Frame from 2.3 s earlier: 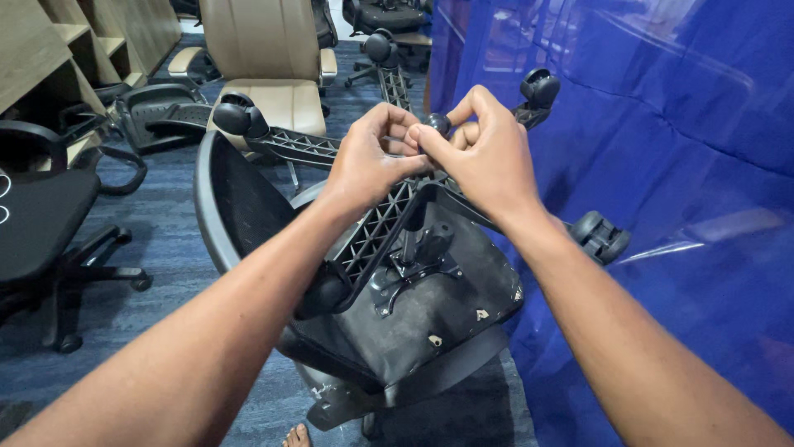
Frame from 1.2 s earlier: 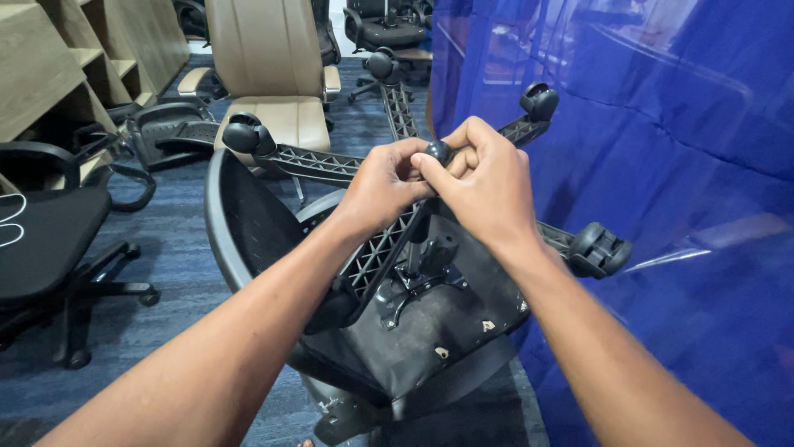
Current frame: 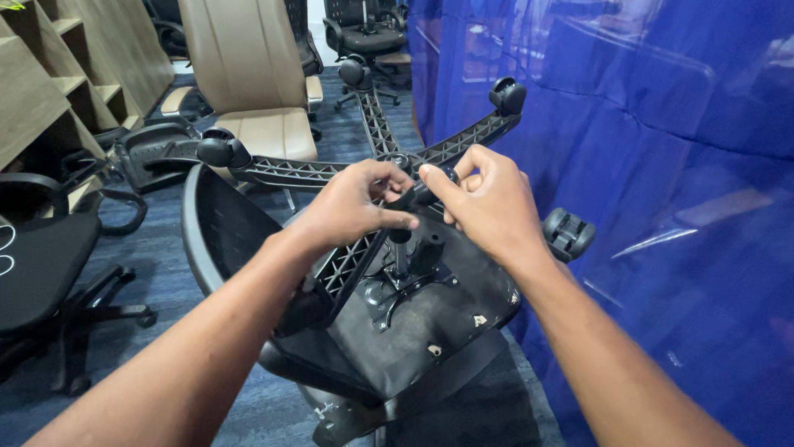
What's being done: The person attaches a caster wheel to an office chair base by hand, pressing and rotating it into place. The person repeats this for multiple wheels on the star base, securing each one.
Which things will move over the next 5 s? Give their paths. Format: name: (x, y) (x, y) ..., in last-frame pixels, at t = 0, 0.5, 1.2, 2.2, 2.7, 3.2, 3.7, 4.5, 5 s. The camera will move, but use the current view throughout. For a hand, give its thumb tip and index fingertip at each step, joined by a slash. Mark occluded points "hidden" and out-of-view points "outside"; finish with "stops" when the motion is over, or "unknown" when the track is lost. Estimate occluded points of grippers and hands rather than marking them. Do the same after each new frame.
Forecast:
black cylindrical hand tool: (419, 195) (434, 197) (434, 196) (427, 199) (418, 195) (424, 209) stops
left hand: (414, 223)/(410, 197) (412, 223)/(422, 202) (420, 224)/(412, 197) (414, 229)/(416, 199) (399, 220)/(398, 201) (410, 233)/(402, 199) (407, 232)/(402, 203) (408, 224)/(397, 207) (405, 231)/(397, 208)
right hand: (427, 171)/(456, 193) (430, 205)/(438, 197) (434, 193)/(448, 200) (430, 211)/(439, 197) (426, 214)/(435, 186) (406, 215)/(431, 209) (419, 204)/(439, 235) (430, 221)/(431, 192) (421, 222)/(432, 192)

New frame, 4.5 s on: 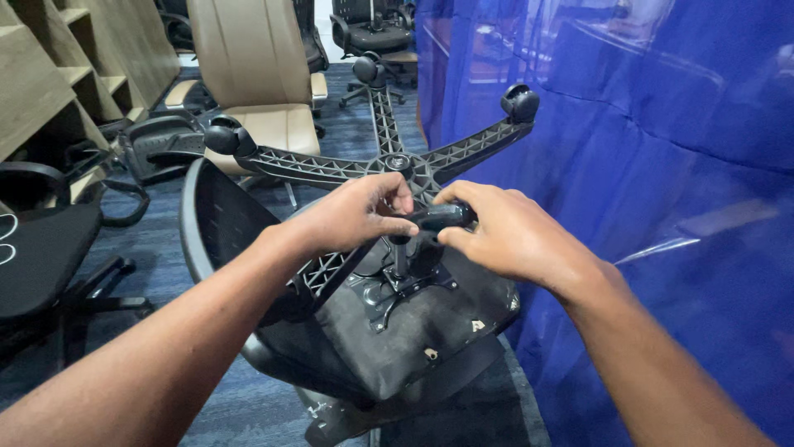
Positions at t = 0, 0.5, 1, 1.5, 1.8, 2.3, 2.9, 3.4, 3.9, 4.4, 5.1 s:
black cylindrical hand tool: (439, 217) (436, 221) (426, 231) (411, 241) (418, 229) (416, 226) (412, 225) (410, 219) (411, 211) (416, 206) (420, 197)
left hand: (417, 236)/(406, 217) (413, 242)/(406, 218) (413, 249)/(411, 221) (400, 260)/(400, 229) (404, 249)/(395, 219) (402, 244)/(389, 218) (400, 241)/(389, 219) (398, 233)/(385, 208) (397, 228)/(382, 203) (400, 228)/(387, 205) (402, 216)/(394, 204)
right hand: (440, 235)/(442, 203) (431, 235)/(442, 203) (424, 229)/(442, 235) (412, 223)/(416, 268) (425, 244)/(433, 223) (418, 240)/(427, 210) (419, 244)/(428, 218) (406, 232)/(430, 206) (405, 220)/(424, 202) (415, 204)/(436, 217) (419, 208)/(424, 181)

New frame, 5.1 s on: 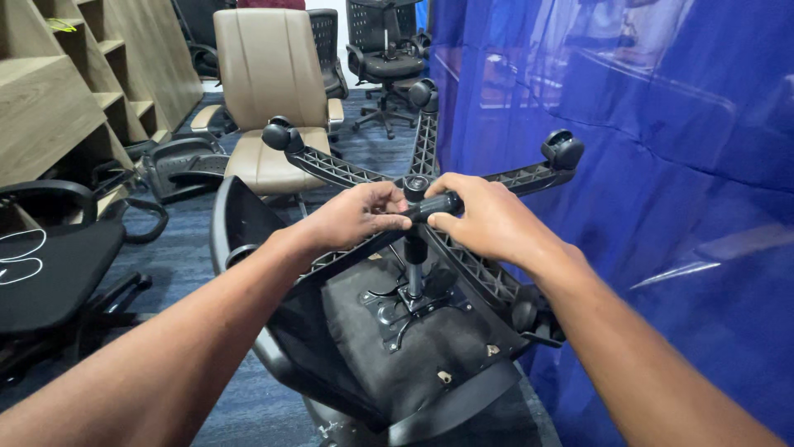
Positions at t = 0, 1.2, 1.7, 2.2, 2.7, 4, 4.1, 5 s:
black cylindrical hand tool: (431, 207) (431, 206) (425, 231) (422, 216) (409, 234) (418, 221) stops
left hand: (413, 225)/(406, 214) (423, 232)/(413, 201) (406, 244)/(413, 224) (412, 234)/(409, 203) (390, 252)/(393, 234) (404, 243)/(406, 214) stops
right hand: (430, 217)/(435, 193) (439, 201)/(452, 226) (424, 241)/(435, 215) (414, 228)/(432, 203) (403, 239)/(426, 254) (421, 220)/(430, 223) (423, 213)/(426, 236) (425, 233)/(436, 218)

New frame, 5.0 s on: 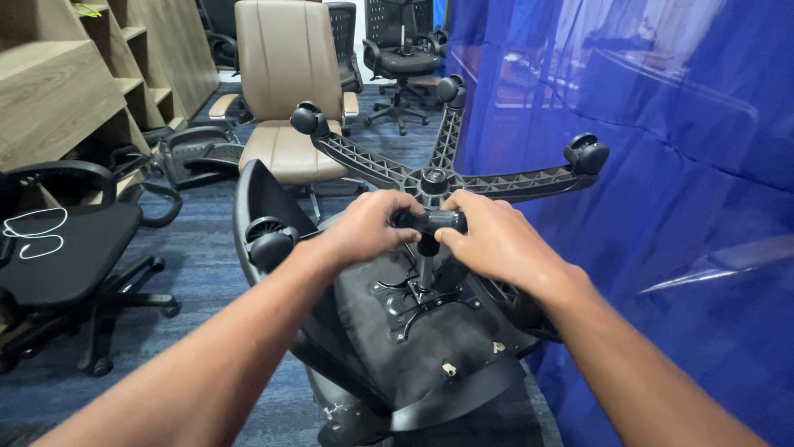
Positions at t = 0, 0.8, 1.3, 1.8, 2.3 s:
right hand: (439, 232)/(449, 218) (427, 214)/(430, 249) (427, 212)/(430, 236) (438, 211)/(446, 234) (442, 209)/(452, 217)

